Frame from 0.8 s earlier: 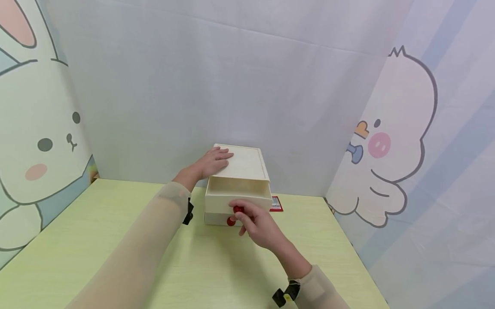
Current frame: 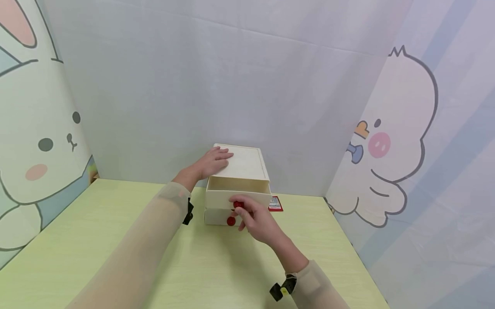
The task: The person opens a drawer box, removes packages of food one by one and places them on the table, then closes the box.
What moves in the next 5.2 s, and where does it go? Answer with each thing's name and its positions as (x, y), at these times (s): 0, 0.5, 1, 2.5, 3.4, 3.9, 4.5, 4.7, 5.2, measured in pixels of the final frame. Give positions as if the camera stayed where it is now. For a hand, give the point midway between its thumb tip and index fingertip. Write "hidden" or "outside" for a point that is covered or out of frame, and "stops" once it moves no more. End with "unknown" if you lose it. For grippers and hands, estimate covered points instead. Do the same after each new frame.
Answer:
white top drawer with red knob: (238, 199) (238, 197) (239, 194) (238, 189) stops
right hand: (230, 208) (230, 205) (230, 202) (230, 195) (231, 193) (231, 192) (230, 208) (230, 210) (227, 211)

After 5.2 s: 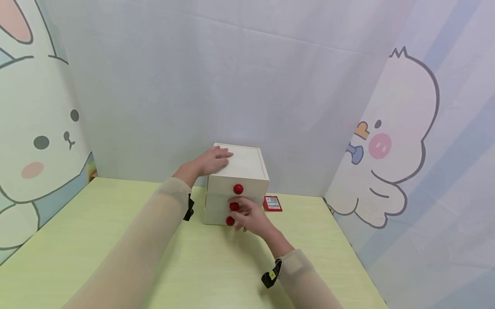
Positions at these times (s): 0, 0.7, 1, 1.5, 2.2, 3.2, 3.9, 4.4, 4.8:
white middle drawer with red knob: (234, 204) (233, 205) (234, 206) (234, 208) (233, 209) (234, 213) (235, 215) stops
right hand: (227, 211) (226, 212) (226, 214) (226, 218) (225, 224) (226, 231) (227, 236) (226, 240) (226, 244)

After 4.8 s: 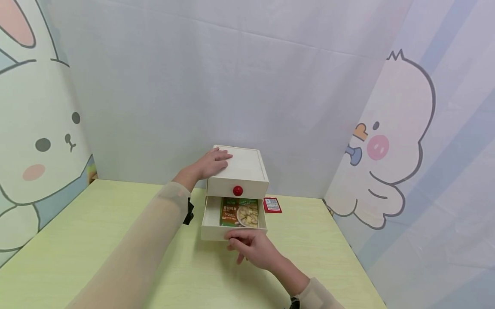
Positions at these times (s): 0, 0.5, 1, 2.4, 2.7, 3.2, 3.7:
white middle drawer with red knob: (234, 219) (234, 221) (234, 223) (235, 229) (235, 230) (235, 232) hidden
right hand: (226, 245) (226, 250) (226, 254) (227, 268) (227, 272) (227, 275) unknown

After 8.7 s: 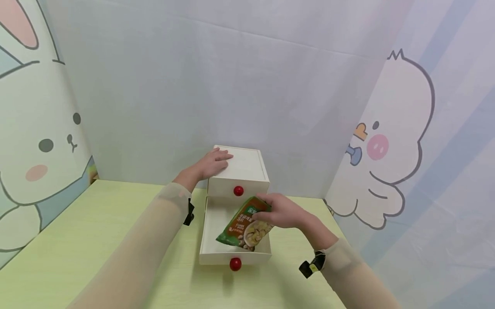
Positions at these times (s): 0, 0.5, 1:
green soup mix packet: (248, 225) (268, 214) hidden
right hand: (250, 214) (273, 201) unknown

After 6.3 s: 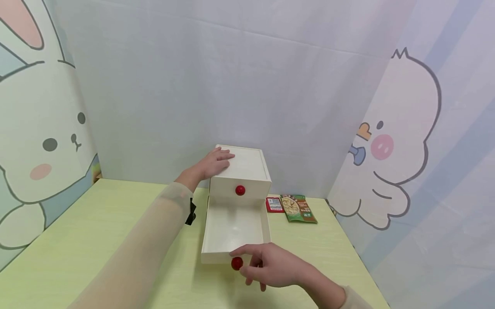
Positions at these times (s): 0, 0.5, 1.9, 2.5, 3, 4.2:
white middle drawer with red knob: (237, 232) (237, 232) (236, 228) (236, 224) (236, 222) (235, 217)
right hand: (235, 270) (231, 279) (228, 266) (228, 255) (226, 251) (226, 242)

